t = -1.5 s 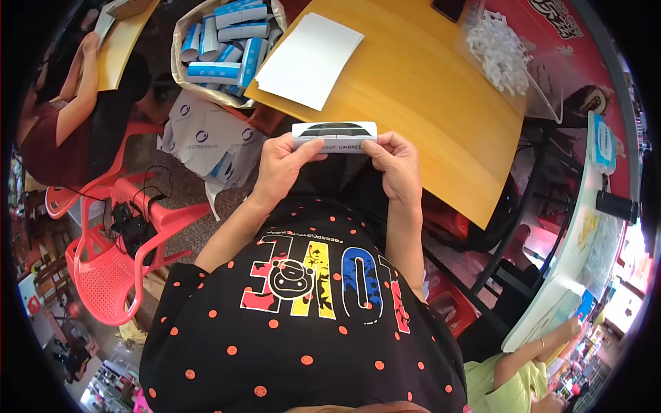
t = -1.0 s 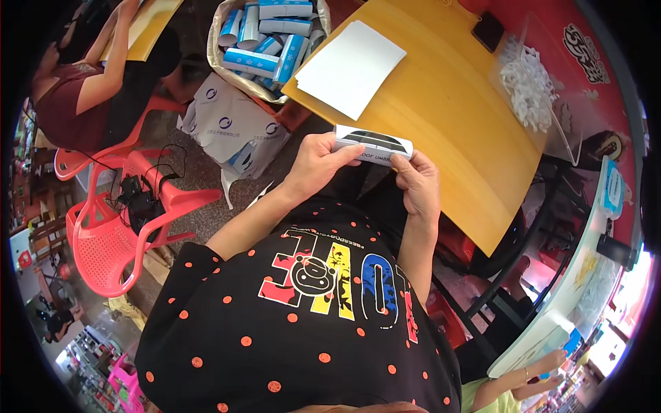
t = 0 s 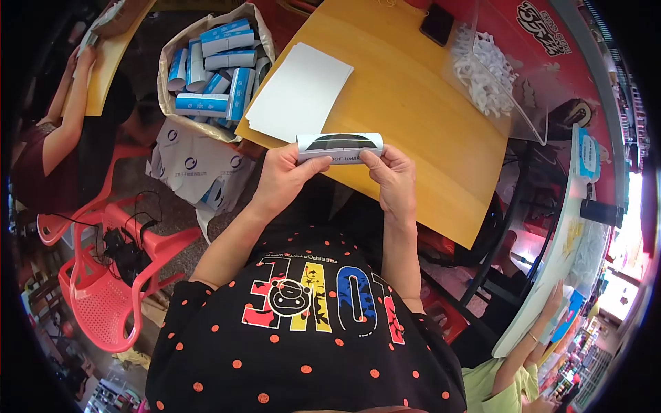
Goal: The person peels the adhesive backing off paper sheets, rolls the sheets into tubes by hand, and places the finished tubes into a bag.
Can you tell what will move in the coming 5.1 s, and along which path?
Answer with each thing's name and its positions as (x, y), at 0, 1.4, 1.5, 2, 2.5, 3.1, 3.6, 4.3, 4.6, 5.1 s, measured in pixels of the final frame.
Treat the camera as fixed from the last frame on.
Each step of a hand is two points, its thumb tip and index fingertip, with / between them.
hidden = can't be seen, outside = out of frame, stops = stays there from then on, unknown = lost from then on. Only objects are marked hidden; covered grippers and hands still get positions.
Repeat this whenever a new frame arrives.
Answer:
blue and white printed paper tube: (340, 148) (353, 132) (352, 132) (342, 124) (339, 128) (335, 128) (335, 130) stops
left hand: (327, 161)/(331, 151) (339, 153)/(338, 140) (339, 153)/(338, 140) (331, 145)/(327, 134) (336, 149)/(328, 150) (330, 154)/(327, 149) (331, 157)/(329, 143) (331, 157)/(329, 143) (329, 158)/(327, 145) (324, 159)/(325, 146)
right hand: (364, 152)/(361, 146) (386, 152)/(389, 154) (384, 150)/(387, 152) (373, 141)/(377, 142) (372, 142)/(374, 140) (371, 141)/(375, 137) (370, 141)/(374, 137) (369, 140)/(374, 138) (367, 142)/(373, 140) (372, 139)/(375, 136)

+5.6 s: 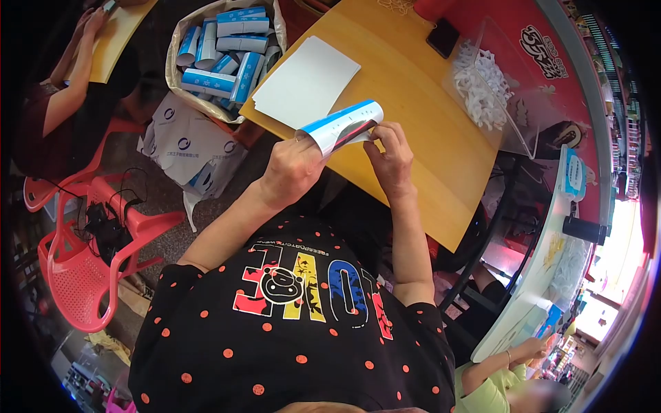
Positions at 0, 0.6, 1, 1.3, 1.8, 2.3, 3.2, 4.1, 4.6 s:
blue and white printed paper tube: (341, 126) (336, 132) (333, 134) (332, 129) (338, 128) (340, 127) (345, 116) (359, 134) (363, 138)
white adhesive backing strip: hidden hidden hidden (355, 149) (356, 145) (462, 97) hidden hidden hidden
left hand: (331, 149)/(333, 136) (314, 152)/(324, 141) (310, 153)/(320, 140) (309, 148)/(320, 136) (325, 147)/(324, 137) (325, 139)/(328, 125) (331, 117)/(337, 111) (357, 142)/(352, 128) (360, 142)/(355, 134)
right hand: (370, 138)/(375, 134) (373, 142)/(373, 139) (363, 142)/(362, 138) (362, 155)/(364, 158) (361, 149)/(365, 145) (497, 113)/(506, 115) (382, 121)/(385, 128) (369, 140)/(374, 134) (384, 148)/(376, 146)

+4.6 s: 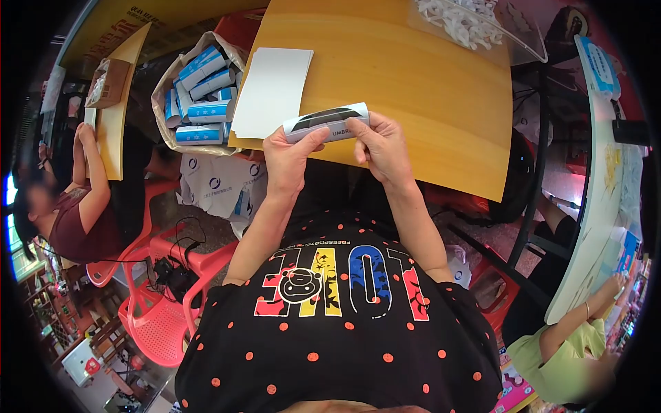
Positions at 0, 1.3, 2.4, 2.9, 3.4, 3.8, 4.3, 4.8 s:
blue and white printed paper tube: (326, 123) (320, 193) (324, 199) (285, 191) (255, 179) (158, 146) (191, 90) (222, 68)
left hand: (324, 128)/(319, 122) (296, 198)/(307, 190) (292, 207)/(301, 207) (253, 199)/(259, 196) (228, 196)/(232, 193) (149, 174)/(154, 169) (181, 93)/(180, 92) (208, 48)/(208, 39)
right hand: (351, 122)/(345, 123) (364, 183)/(354, 184) (361, 183)/(349, 187) (340, 175)/(341, 154) (347, 168)/(345, 149) (346, 168)/(342, 148) (345, 165)/(341, 140) (348, 165)/(346, 137)

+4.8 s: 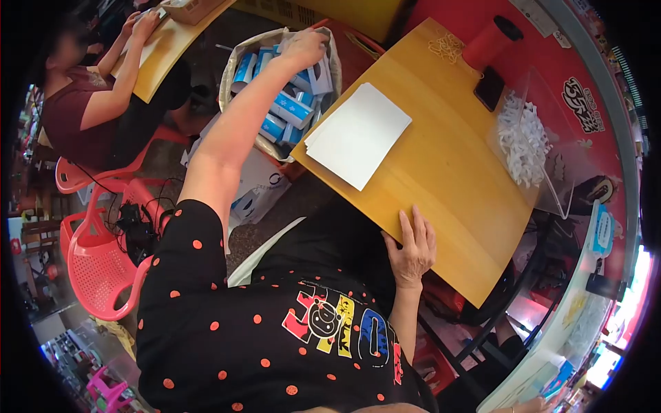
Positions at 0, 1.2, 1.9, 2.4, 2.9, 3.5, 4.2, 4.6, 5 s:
large brown paper bag: (280, 93) (267, 58) (277, 80) (278, 82) (281, 81) (278, 91) (281, 90) (279, 87) (266, 67)
left hand: (322, 46)/(326, 38) (183, 50)/(184, 61) (220, 86)/(219, 93) (221, 91)/(220, 97) (224, 68)/(226, 74) (216, 72)/(218, 70) (223, 80)/(233, 81) (227, 71)/(234, 69) (199, 65)/(194, 74)
right hand: (391, 236)/(407, 215) outside/(348, 3) (339, 43)/(338, 43) (338, 43)/(343, 44) (323, 25)/(323, 38) (333, 26)/(329, 41) (321, 41)/(321, 45) (318, 40)/(320, 45) (336, 19)/(333, 15)

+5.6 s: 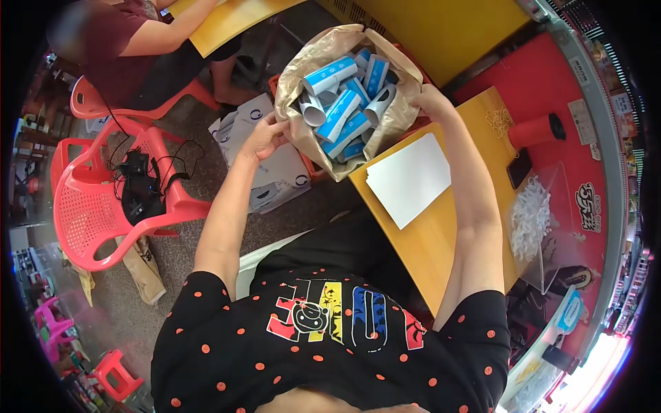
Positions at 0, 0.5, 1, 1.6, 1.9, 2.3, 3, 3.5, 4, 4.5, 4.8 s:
large brown paper bag: (348, 101) (346, 81) (347, 85) (350, 89) (351, 82) (347, 68) (346, 81) stops
left hand: (289, 119)/(292, 108) (274, 59)/(277, 55) (258, 75)/(263, 71) (251, 89)/(251, 88) (277, 73)/(269, 85) (264, 32)/(250, 43) (297, 56)/(310, 36) (296, 51)/(304, 39) (301, 40)/(303, 26) (330, 225)/(332, 224) (361, 259)/(361, 252)
right hand: (409, 100)/(405, 97) (427, 62)/(423, 66) (435, 78)/(433, 78) (449, 83)/(456, 84) (424, 57)/(440, 37) (446, 45)/(445, 48) (366, 118)/(364, 115) (369, 92)/(368, 86) (422, 173)/(420, 156) (400, 225)/(414, 211) (408, 230)/(410, 223)

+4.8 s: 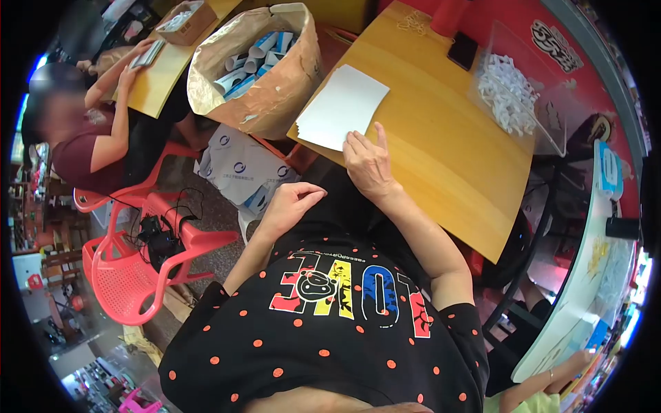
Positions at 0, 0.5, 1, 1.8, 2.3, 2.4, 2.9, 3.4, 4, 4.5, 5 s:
white-backed printed paper sheet: (344, 107) (345, 105) (366, 174) (429, 174) (412, 178) (411, 177) (408, 178) (406, 180) (396, 167) (413, 172) (416, 166)
left hand: (320, 195)/(322, 192) (330, 185)/(337, 189) (353, 163)/(362, 149) (371, 160)/(380, 153) (389, 180)/(402, 172) (387, 176)/(401, 168) (390, 180)/(397, 173) (391, 181)/(399, 174) (383, 168)/(391, 163) (402, 184)/(402, 176) (409, 185)/(408, 176)
right hand: (352, 149)/(351, 143) (358, 151)/(356, 144) (404, 215)/(403, 209) (454, 185)/(459, 182) (440, 185)/(445, 187) (439, 184)/(444, 186) (435, 184)/(441, 184) (430, 185)/(435, 184) (426, 176)/(437, 165) (442, 196)/(446, 196) (446, 187)/(450, 179)

